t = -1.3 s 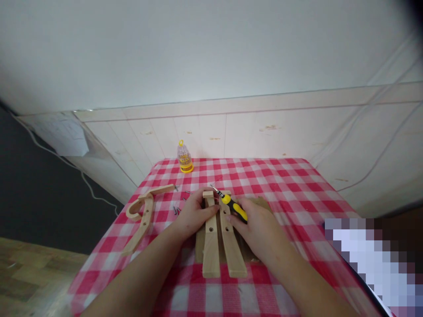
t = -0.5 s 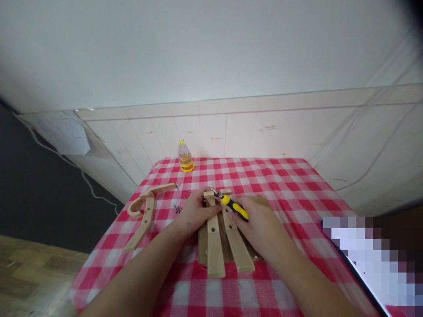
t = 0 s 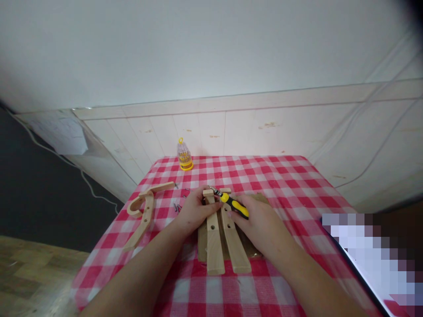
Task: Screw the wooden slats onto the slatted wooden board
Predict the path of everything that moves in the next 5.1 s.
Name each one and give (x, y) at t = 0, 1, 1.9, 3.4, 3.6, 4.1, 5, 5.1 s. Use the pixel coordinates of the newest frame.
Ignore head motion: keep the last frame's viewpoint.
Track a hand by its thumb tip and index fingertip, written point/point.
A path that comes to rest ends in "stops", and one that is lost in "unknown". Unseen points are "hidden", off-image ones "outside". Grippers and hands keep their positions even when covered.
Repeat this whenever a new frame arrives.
yellow and black screwdriver: (231, 203) (232, 201) (234, 199) (250, 184) (255, 179) (256, 177) (251, 177) (250, 176)
small dark screw: hidden hidden hidden hidden (184, 179) (197, 188) (225, 208) (225, 209)
left hand: (224, 205)/(217, 197) (224, 203)/(218, 196) (222, 200)/(219, 195) (182, 197)/(187, 199) (185, 184)/(189, 185) (207, 200)/(215, 199) (223, 212)/(230, 211) (223, 212)/(230, 213)
right hand: (233, 211)/(230, 203) (233, 208)/(231, 202) (234, 205)/(233, 202) (246, 195)/(247, 195) (255, 190)/(250, 193) (263, 188)/(257, 183) (261, 188)/(253, 184) (261, 188)/(253, 185)

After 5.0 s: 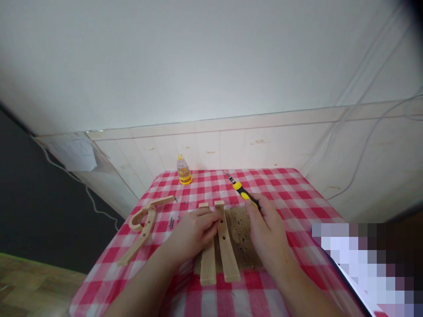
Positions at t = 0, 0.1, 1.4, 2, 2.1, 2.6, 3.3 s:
yellow and black screwdriver: (241, 190) (241, 190) (242, 205) (238, 204) (238, 204) (232, 205) (216, 201)
right hand: (249, 201)/(244, 197) (250, 200)/(245, 197) (241, 206)/(245, 189) (241, 208)/(242, 184) (241, 207)/(241, 184) (235, 210)/(236, 180) (217, 190)/(214, 196)

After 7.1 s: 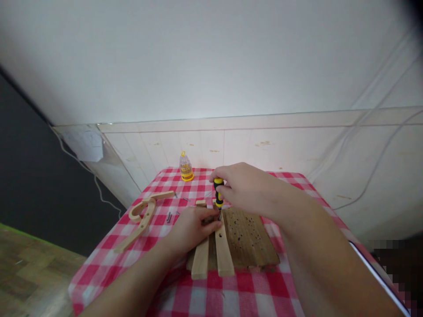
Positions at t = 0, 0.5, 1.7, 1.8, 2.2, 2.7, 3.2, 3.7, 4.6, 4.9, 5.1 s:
left hand: (220, 224)/(219, 226) (220, 225)/(217, 228) (219, 220)/(224, 222) (219, 220)/(224, 223) (220, 222)/(222, 227) (219, 220)/(220, 227) (220, 222)/(222, 224) (222, 229)/(221, 226) (215, 227)/(216, 231) (208, 227)/(216, 229) (206, 227)/(212, 233)
right hand: (225, 188)/(219, 193) (217, 190)/(215, 193) (224, 187)/(215, 188) (224, 187)/(217, 189) (222, 187)/(219, 189) (212, 190)/(212, 200) (221, 191)/(208, 192) (222, 193)/(207, 190) (213, 190)/(207, 194) (213, 191)/(215, 194) (216, 194)/(215, 196)

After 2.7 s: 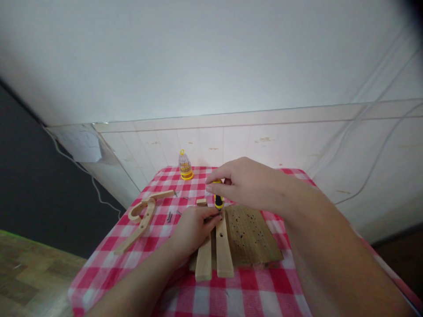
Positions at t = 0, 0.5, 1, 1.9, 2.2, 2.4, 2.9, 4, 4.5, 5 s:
yellow and black screwdriver: (219, 198) (218, 195) (220, 196) (215, 196) (215, 193) (217, 198) (232, 206) (223, 199) stops
left hand: (221, 217)/(221, 223) (221, 218)/(223, 220) (223, 226)/(222, 222) (217, 224)/(217, 227) (209, 223)/(217, 226) (207, 224)/(213, 229) (220, 221)/(223, 224) (216, 219)/(216, 227) (218, 218)/(222, 220) (218, 220)/(222, 221)
right hand: (213, 186)/(213, 196) (222, 187)/(209, 188) (223, 188)/(207, 186) (213, 186)/(208, 190) (214, 187)/(215, 190) (217, 190)/(216, 192) (236, 203)/(232, 185) (228, 194)/(222, 180) (228, 199)/(225, 181) (223, 199)/(223, 181)

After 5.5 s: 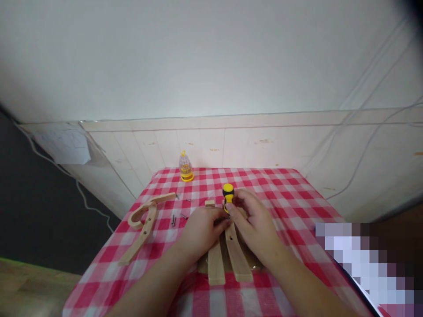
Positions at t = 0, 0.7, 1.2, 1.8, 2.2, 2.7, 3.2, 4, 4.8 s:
yellow and black screwdriver: (228, 199) (233, 195) (235, 195) (233, 197) (231, 199) (236, 194) stops
right hand: (228, 205)/(227, 199) (235, 203)/(230, 190) (236, 203)/(230, 196) (233, 204)/(229, 192) (231, 207)/(226, 199) (234, 201)/(231, 195) (232, 204)/(229, 200) (237, 201)/(231, 196) (232, 204)/(232, 208)

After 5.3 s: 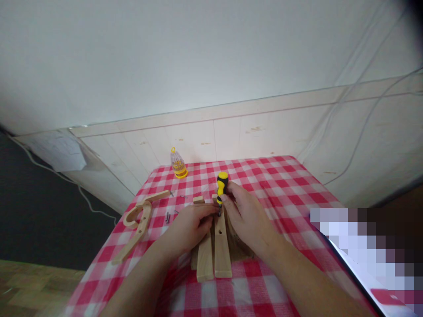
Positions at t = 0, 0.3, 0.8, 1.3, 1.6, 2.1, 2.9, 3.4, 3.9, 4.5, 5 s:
yellow and black screwdriver: (221, 189) (222, 189) (221, 191) (221, 191) (220, 190) (220, 190) (217, 196) (209, 196) (217, 197) (221, 201) (221, 198)
right hand: (223, 197)/(216, 193) (223, 197)/(216, 192) (222, 199)/(215, 191) (220, 200)/(217, 190) (220, 201)/(215, 192) (218, 201)/(217, 193) (223, 190)/(211, 177) (205, 188)/(203, 186) (220, 189)/(221, 189) (223, 202)/(227, 203) (216, 184)/(241, 200)

